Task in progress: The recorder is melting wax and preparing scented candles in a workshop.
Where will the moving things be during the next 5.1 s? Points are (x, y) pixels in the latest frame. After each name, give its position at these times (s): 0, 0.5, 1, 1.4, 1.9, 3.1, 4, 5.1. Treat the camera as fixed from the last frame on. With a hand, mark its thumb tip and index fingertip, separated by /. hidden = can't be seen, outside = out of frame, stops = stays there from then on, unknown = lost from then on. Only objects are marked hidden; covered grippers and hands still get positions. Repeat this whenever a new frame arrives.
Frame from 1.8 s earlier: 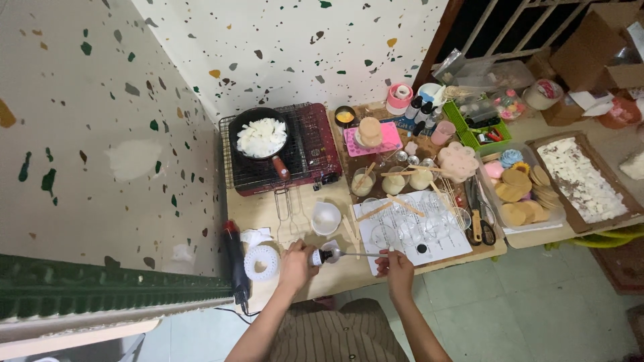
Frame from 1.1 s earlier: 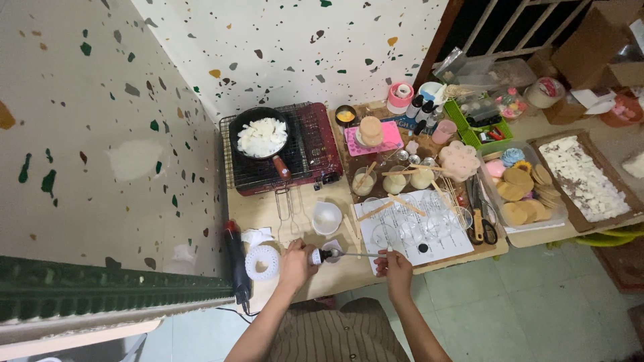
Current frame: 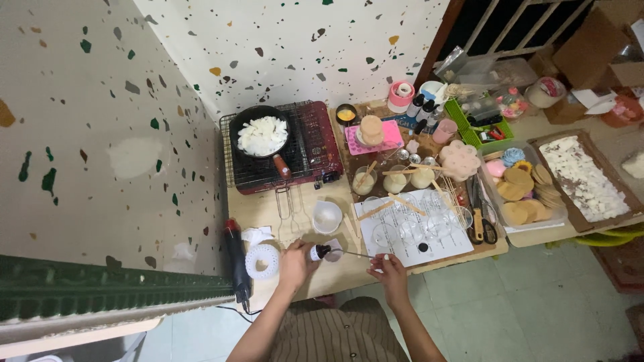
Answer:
dark bottle with white label: (317, 252) (319, 254) (319, 253) (318, 254) (319, 254) (319, 253) (321, 259) (310, 220)
long metal spoon: (357, 254) (360, 256) (362, 256) (361, 256) (361, 257) (360, 255) (361, 256) (372, 224)
left hand: (317, 263)/(314, 245) (318, 264)/(317, 245) (317, 265)/(317, 244) (316, 266)/(318, 244) (316, 267)/(317, 245) (319, 262)/(316, 245) (321, 265)/(324, 255) (311, 230)/(312, 212)
right hand: (386, 256)/(377, 256) (392, 256)/(383, 257) (394, 254)/(384, 256) (393, 254)/(382, 256) (392, 254)/(381, 256) (390, 256)/(380, 256) (390, 256)/(382, 259) (404, 227)/(391, 230)

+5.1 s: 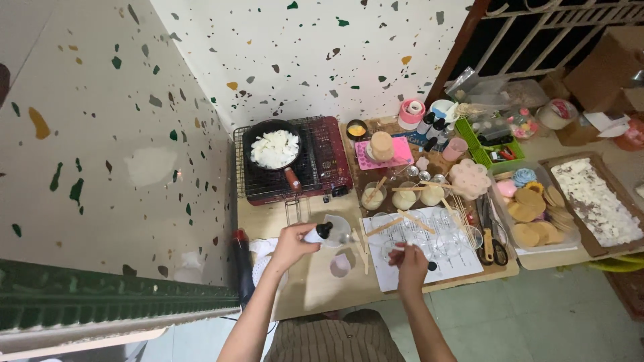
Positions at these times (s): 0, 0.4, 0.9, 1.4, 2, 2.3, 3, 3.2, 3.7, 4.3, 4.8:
dark bottle with white label: (316, 234) (323, 227) (321, 226) (321, 226) (321, 222) (320, 220) (350, 188) (361, 177) (400, 153) (449, 107) (455, 86)
long metal spoon: (378, 241) (370, 231) (367, 229) (367, 230) (366, 229) (367, 230) (340, 233) stops
black bottle cap: (432, 265) (432, 265) (432, 265) (432, 265) (432, 265) (432, 265) (432, 265) (432, 265) (432, 265) (433, 266) (459, 269)
left hand: (316, 245)/(318, 227) (321, 238)/(325, 221) (317, 239)/(322, 219) (316, 238)/(322, 219) (319, 234)/(319, 217) (323, 232)/(320, 213) (345, 200)/(355, 166) (355, 190)/(368, 158) (391, 155)/(402, 137) (437, 108)/(445, 91) (441, 88)/(450, 72)
right hand: (409, 244)/(397, 247) (408, 228)/(394, 232) (401, 228)/(389, 231) (402, 228)/(389, 232) (404, 228)/(391, 231) (401, 230)/(390, 232) (381, 249)/(380, 238) (414, 259)/(413, 247) (430, 270)/(434, 266) (422, 269)/(426, 265) (452, 272)/(443, 266)

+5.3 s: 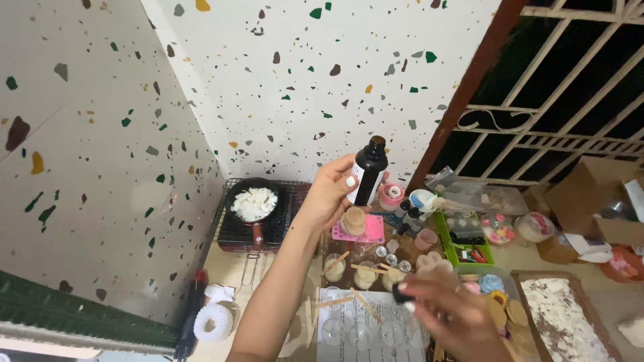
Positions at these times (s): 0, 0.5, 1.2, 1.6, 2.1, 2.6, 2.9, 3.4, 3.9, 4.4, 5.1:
dark bottle with white label: (366, 174) (387, 223) (406, 276) (416, 271) (392, 211) (393, 214) (390, 206) stops
long metal spoon: (287, 295) (287, 295) (287, 295) (287, 295) (287, 295) (287, 295) (287, 295) (287, 295) (288, 294) (280, 276) (288, 291)
black bottle cap: (401, 294) (426, 207) (428, 260) (434, 256) (407, 226) (391, 208) (399, 197) stops
left hand: (356, 176)/(374, 156) (383, 234)/(393, 209) (411, 285)/(406, 257) (422, 273)/(414, 252) (341, 240)/(352, 249) (325, 233)/(326, 234) (321, 246)/(328, 247) (349, 282)/(360, 266) (197, 325)/(208, 322) (244, 320)/(250, 316) (271, 306)/(272, 295)
right hand: (415, 309)/(404, 290) (437, 216)/(421, 194) (440, 267)/(429, 251) (443, 260)/(433, 251) (394, 203)/(392, 197) (399, 206)/(394, 199) (410, 223)/(408, 220) (391, 286)/(388, 269) (295, 309)/(295, 289) (289, 280)/(287, 274) (305, 289)/(304, 292)

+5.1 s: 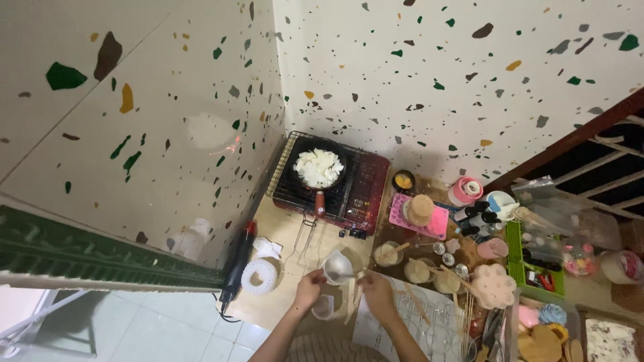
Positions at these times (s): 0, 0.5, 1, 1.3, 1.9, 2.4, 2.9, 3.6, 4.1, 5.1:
long metal spoon: (345, 276) (365, 255) (346, 183) (320, 175) (322, 164) (318, 158) (324, 155) (327, 164) (320, 175) (334, 165)
left hand: (321, 280)/(323, 269) (312, 280)/(315, 270) (311, 271)/(315, 269) (315, 226)/(312, 226) (322, 206)/(317, 208) (322, 209)/(317, 210) stops
right hand: (363, 278)/(360, 280) (401, 258)/(389, 257) (367, 202)/(362, 191) (330, 183)/(326, 178) (331, 169)/(328, 164) (329, 167)/(324, 162) (337, 165)/(334, 159) (341, 169)/(339, 166) (332, 178)/(330, 174) (354, 164)/(346, 166)

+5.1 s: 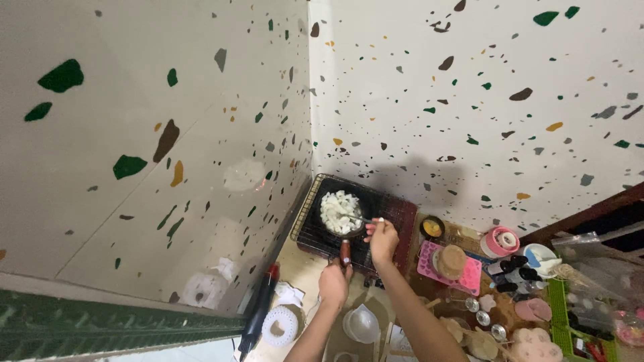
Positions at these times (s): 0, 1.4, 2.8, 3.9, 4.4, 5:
long metal spoon: (360, 218) (362, 216) (367, 213) (369, 208) (351, 234) (371, 213)
left hand: (350, 267)/(341, 265) (336, 266)/(326, 262) (335, 266)/(327, 264) (336, 267)/(327, 262) (336, 268)/(328, 263) (335, 275)/(327, 272)
right hand: (381, 220)/(373, 220) (381, 219)/(373, 217) (376, 225)/(377, 217) (376, 223)/(377, 216) (359, 242)/(356, 238) (378, 228)/(381, 224)

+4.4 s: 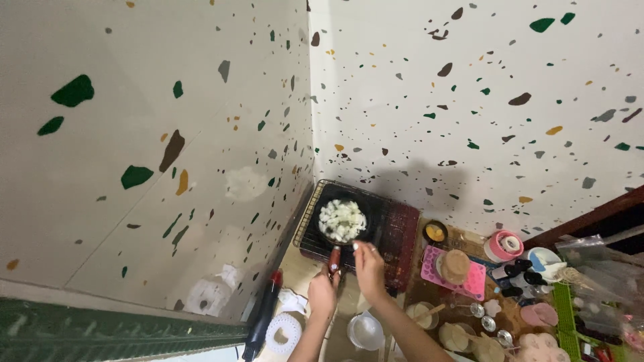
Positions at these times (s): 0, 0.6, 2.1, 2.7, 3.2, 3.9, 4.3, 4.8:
long metal spoon: (351, 239) (371, 218) (342, 243) (365, 226) (342, 231) (360, 225) (362, 217) (348, 245)
left hand: (338, 273)/(329, 269) (337, 281)/(329, 278) (325, 308)/(322, 307) stops
right hand: (359, 247)/(357, 243) (378, 232)/(381, 228) (352, 249)/(352, 249) (375, 235)/(376, 238) (351, 238)/(350, 240) (370, 226)/(368, 232) (371, 224)/(372, 224) (354, 254)/(356, 254)

